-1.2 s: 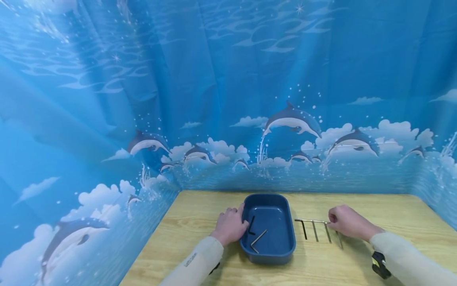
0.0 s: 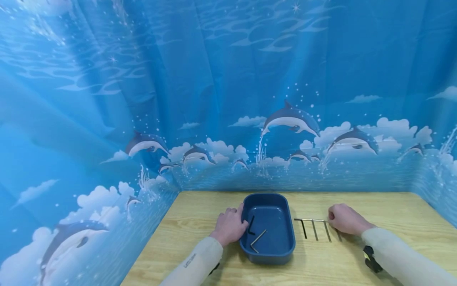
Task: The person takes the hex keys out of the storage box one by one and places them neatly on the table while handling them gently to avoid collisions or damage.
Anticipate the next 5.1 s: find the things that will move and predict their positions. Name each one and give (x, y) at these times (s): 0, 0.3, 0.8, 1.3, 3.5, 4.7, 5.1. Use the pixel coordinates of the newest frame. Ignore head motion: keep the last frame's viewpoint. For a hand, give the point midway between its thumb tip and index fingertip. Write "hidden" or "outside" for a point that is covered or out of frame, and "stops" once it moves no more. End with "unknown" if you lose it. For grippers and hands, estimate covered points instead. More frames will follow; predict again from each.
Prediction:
long silver hex key: (258, 238) (258, 238) (258, 238) (258, 238) hidden (268, 234) (276, 225)
right hand: (333, 222) (331, 222) (322, 219) (296, 213) unknown

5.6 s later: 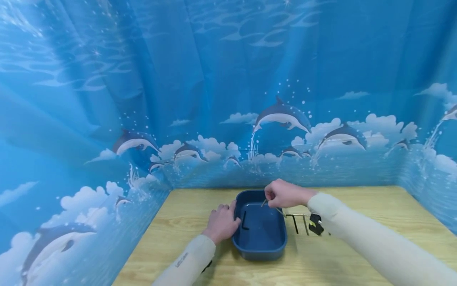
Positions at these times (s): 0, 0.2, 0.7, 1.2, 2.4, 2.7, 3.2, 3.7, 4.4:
long silver hex key: (278, 209) (285, 208) (310, 207) (330, 216) (340, 227) (340, 228) (340, 228) (340, 228) hidden
right hand: (270, 204) (280, 202) (305, 201) (325, 210) (337, 222) (338, 222) unknown

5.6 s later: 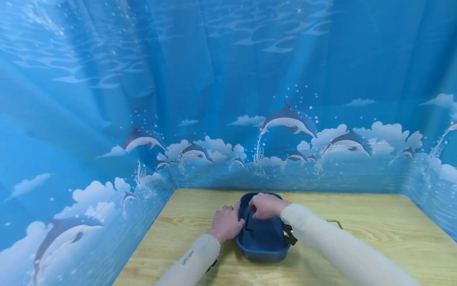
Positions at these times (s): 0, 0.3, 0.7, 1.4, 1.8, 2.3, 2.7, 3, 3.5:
black hex key: (247, 222) (247, 222) (248, 224) (248, 225) (249, 225) (252, 220) (259, 214) (282, 212) hidden
right hand: (251, 215) (247, 221) (249, 223) (252, 223) (252, 225) (253, 222) (262, 215) (278, 208) unknown

